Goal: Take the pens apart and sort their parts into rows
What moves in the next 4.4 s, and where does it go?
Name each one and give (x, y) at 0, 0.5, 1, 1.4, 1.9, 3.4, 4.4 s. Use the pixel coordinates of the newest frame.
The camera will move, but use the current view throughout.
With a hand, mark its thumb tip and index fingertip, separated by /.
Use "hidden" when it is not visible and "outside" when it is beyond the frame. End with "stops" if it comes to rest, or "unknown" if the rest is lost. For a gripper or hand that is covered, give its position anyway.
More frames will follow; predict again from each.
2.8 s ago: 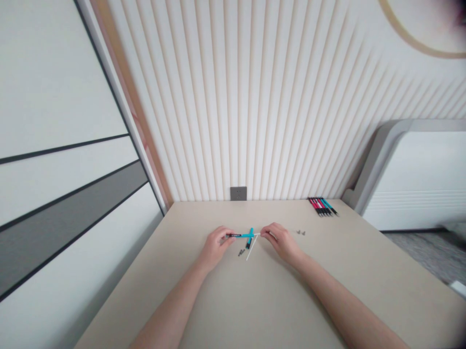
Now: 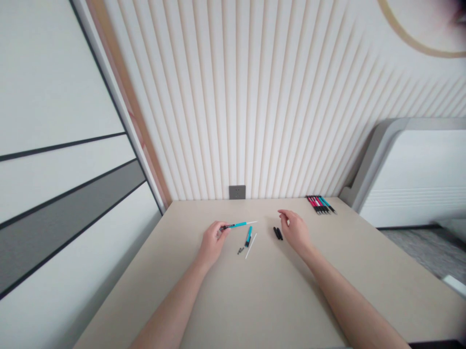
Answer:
white ink refill: (252, 222) (249, 219) (252, 224) (254, 225) (254, 224) (255, 232) (256, 232)
small metal spring: (240, 250) (240, 250) (239, 255) (245, 246) (263, 222) (259, 233) (258, 232)
right hand: (282, 216)/(277, 212) (249, 248)/(243, 248) (241, 256)/(241, 258) (248, 245)/(246, 247) (268, 224)/(263, 224) (263, 232)/(257, 225) (260, 234)/(256, 229)

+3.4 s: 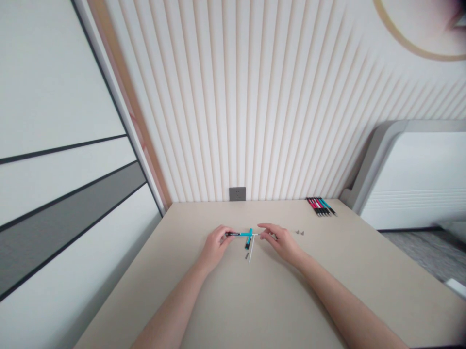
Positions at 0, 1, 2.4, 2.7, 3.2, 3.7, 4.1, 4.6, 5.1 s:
white ink refill: (256, 234) (256, 234) (256, 235) (256, 233) (255, 229) (256, 230) (255, 228) (254, 225) (254, 224)
black pen grip: hidden hidden hidden hidden (277, 230) (274, 233) (272, 224) (269, 221) (268, 219)
small metal spring: (259, 235) (258, 234) (259, 234) (260, 233) (260, 229) (261, 229) (259, 227) (257, 225) (257, 224)
right hand: (263, 234)/(258, 227) (261, 236)/(257, 231) (262, 233)/(257, 229) (269, 226)/(263, 221) (275, 232)/(273, 232) (271, 234)/(268, 232) (272, 221)/(268, 218) (274, 218)/(273, 216) (274, 218)/(273, 216)

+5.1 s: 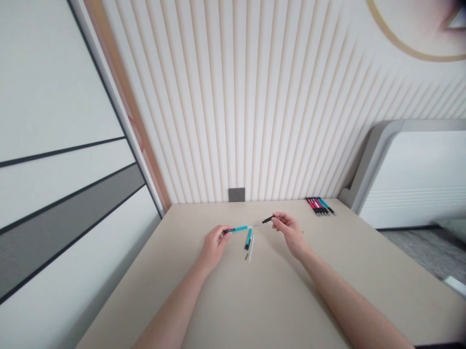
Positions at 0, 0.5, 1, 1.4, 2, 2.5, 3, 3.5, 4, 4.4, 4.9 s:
blue pen barrel: (235, 230) (237, 231) (237, 233) (240, 236) (246, 230) (239, 234) (239, 234) (237, 231) stops
black pen grip: (267, 220) (258, 226) (257, 231) (258, 236) (263, 232) (255, 235) (254, 235) (254, 232) stops
left hand: (231, 233)/(233, 230) (232, 235)/(235, 233) (233, 237)/(235, 235) (234, 239)/(237, 237) (241, 232)/(245, 231) (233, 234)/(236, 234) stops
right hand: (273, 219)/(272, 216) (265, 228)/(265, 225) (262, 234)/(263, 231) (262, 230)/(264, 248) (267, 225)/(267, 244) (260, 231)/(260, 246) (259, 233)/(258, 243) (258, 236)/(255, 235) (261, 232)/(257, 228) (299, 225)/(298, 224) (298, 224)/(297, 226)

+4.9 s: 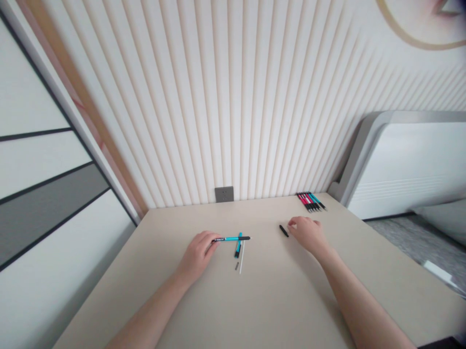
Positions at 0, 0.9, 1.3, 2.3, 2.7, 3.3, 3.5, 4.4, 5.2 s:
blue pen barrel: (227, 238) (225, 237) (227, 240) (228, 240) (229, 242) (230, 242) (230, 239) (232, 235) (234, 231)
silver pen tip: (289, 225) (253, 234) (253, 238) (253, 239) (254, 241) (255, 239) (256, 237) hidden hidden
left hand: (218, 243)/(222, 241) (216, 241)/(219, 239) (218, 243)/(221, 241) (218, 244)/(220, 242) (218, 246)/(221, 244) (219, 247)/(221, 243) (216, 244)/(218, 241) (211, 238)/(213, 235) (216, 246)/(220, 230)
right hand: (292, 225)/(290, 227) (256, 235)/(253, 236) (254, 237)/(252, 243) (253, 242)/(251, 240) (254, 240)/(254, 252) (253, 243)/(249, 242) (256, 240)/(251, 239) (256, 239)/(251, 239) (257, 237)/(250, 236)

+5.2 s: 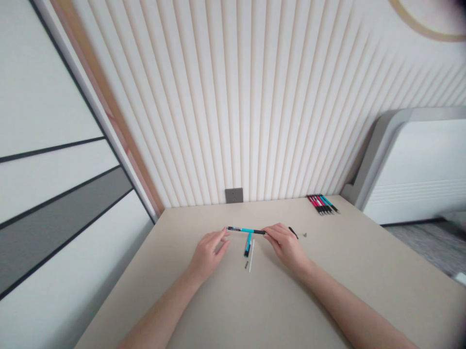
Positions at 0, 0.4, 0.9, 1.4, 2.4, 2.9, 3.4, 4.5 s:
blue pen barrel: (244, 230) (245, 229) (247, 232) (244, 230) (297, 195) (333, 200) (331, 200) (329, 202)
black pen grip: (259, 232) (261, 231) (263, 231) (260, 235) (309, 202) (342, 205) (336, 205) (335, 209)
left hand: (227, 243)/(230, 228) (224, 241)/(229, 228) (226, 244)/(232, 236) (224, 235)/(223, 227) (220, 235)/(220, 243) (222, 236)/(220, 246) (224, 236)/(222, 246) (227, 239)/(227, 248)
right hand: (267, 236)/(259, 235) (267, 236)/(260, 234) (268, 235)/(261, 232) (263, 240)/(259, 238) (310, 207)/(307, 206) (346, 211)/(345, 214) (343, 211)/(339, 211) (339, 210)/(337, 204)

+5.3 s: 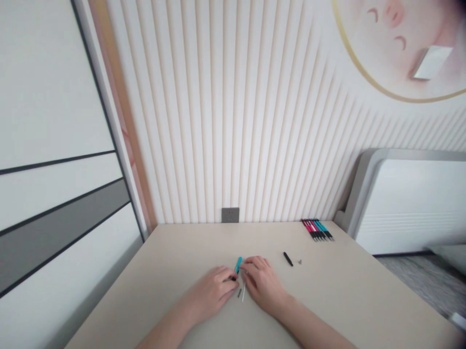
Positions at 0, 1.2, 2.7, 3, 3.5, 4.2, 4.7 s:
blue pen barrel: (237, 268) (233, 277) (233, 278) (234, 275) (235, 271) stops
white ink refill: (244, 290) (248, 293) (248, 270) stops
left hand: (235, 291)/(241, 292) (235, 297)/(241, 284) (236, 299)/(238, 271) (231, 293)/(242, 269) (228, 277)/(241, 269) (228, 275)/(236, 272) (229, 274)/(235, 271)
right hand: (246, 275)/(238, 270) (249, 281)/(239, 272) (243, 300)/(232, 297) (243, 297)/(236, 299) (243, 297)/(239, 302) (251, 279)/(239, 271) (252, 277)/(244, 275)

